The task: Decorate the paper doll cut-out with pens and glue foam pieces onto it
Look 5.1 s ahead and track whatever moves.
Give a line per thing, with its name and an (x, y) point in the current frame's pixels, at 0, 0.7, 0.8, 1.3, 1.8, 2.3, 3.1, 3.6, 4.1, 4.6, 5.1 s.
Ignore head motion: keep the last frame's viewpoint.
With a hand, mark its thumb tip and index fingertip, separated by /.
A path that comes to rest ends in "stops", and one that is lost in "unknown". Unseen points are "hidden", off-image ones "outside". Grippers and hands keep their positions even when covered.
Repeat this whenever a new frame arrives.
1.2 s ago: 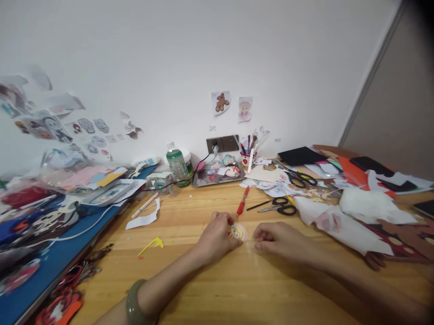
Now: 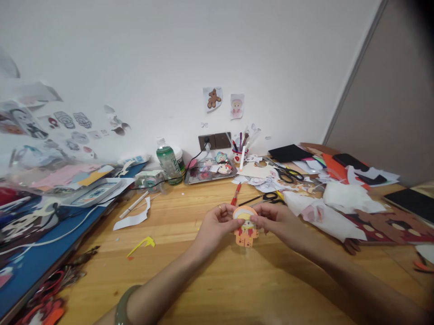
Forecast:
orange paper doll cut-out: (245, 227) (248, 234) (248, 235) (250, 228) (254, 230) (255, 232) (253, 239) (252, 237) (251, 236) (249, 235) (248, 239)
left hand: (249, 221)/(240, 215) (239, 214)/(241, 221) (239, 215)/(241, 220) (239, 217)/(243, 208) (242, 218)/(245, 213) (244, 220)/(243, 217) (243, 223)/(240, 225) (243, 220)/(239, 225) (231, 211)/(229, 215) (234, 209)/(230, 209) (247, 219)/(239, 229)
right hand: (250, 216)/(246, 219) (253, 222)/(245, 224) (253, 223)/(246, 225) (257, 217)/(251, 220) (259, 216)/(249, 219) (260, 217)/(250, 220) (258, 224)/(249, 224) (257, 226)/(247, 224) (256, 220)/(246, 220) (255, 218)/(245, 219) (254, 221)/(244, 222)

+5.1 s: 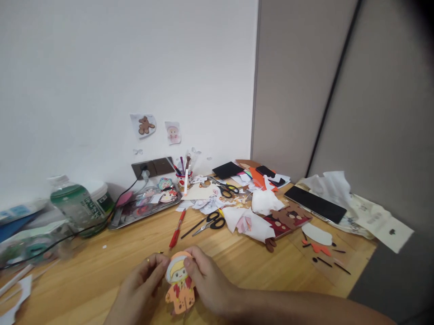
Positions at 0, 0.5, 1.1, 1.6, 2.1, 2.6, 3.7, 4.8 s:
orange paper doll cut-out: (180, 283) (181, 280) (182, 269) (178, 266) (186, 285) (187, 299) stops
white paper sheet with pink print: (248, 224) (248, 224) (248, 224) (248, 224) (229, 216) (242, 216) (212, 199) (203, 205)
brown foam cut-out: (271, 244) (271, 244) (271, 244) (271, 244) (271, 244) (271, 244) (271, 244) (232, 244)
left hand: (173, 259)/(170, 273) (172, 263)/(171, 264) (179, 267)/(177, 263) (178, 270)/(175, 257) (186, 287)/(182, 269) (181, 247)/(183, 236) (207, 185)/(205, 188) (191, 196)/(190, 195)
right hand: (185, 257)/(178, 261) (186, 255)/(179, 261) (185, 250)/(181, 254) (184, 250)/(181, 251) (234, 220)/(230, 220) (217, 183)/(217, 186) (221, 202)/(218, 189) (229, 234)/(236, 228)

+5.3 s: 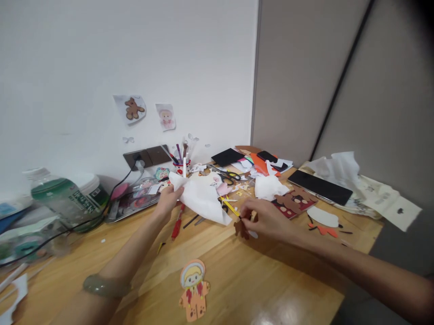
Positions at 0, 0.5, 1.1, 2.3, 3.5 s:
brown foam cut-out: (242, 227) (287, 202) (289, 204) (279, 208) (277, 210)
left hand: (186, 188)/(185, 187) (186, 187)/(173, 172) (269, 205)/(269, 200) (275, 202)/(272, 200) (261, 183)/(265, 183)
right hand: (247, 220)/(243, 220) (289, 193)/(289, 194) (276, 198)/(278, 198) (369, 212)/(363, 216) (374, 222)/(366, 228)

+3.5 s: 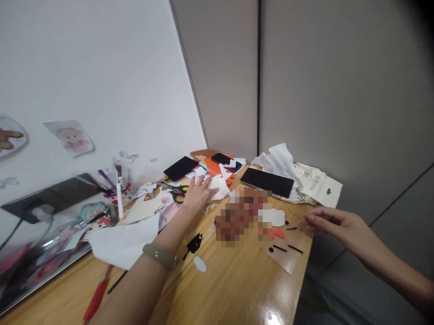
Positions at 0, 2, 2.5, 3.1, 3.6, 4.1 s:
crumpled white tissue: (218, 188) (211, 195) stops
left hand: (212, 192)/(218, 190) (167, 236)/(172, 237) unknown

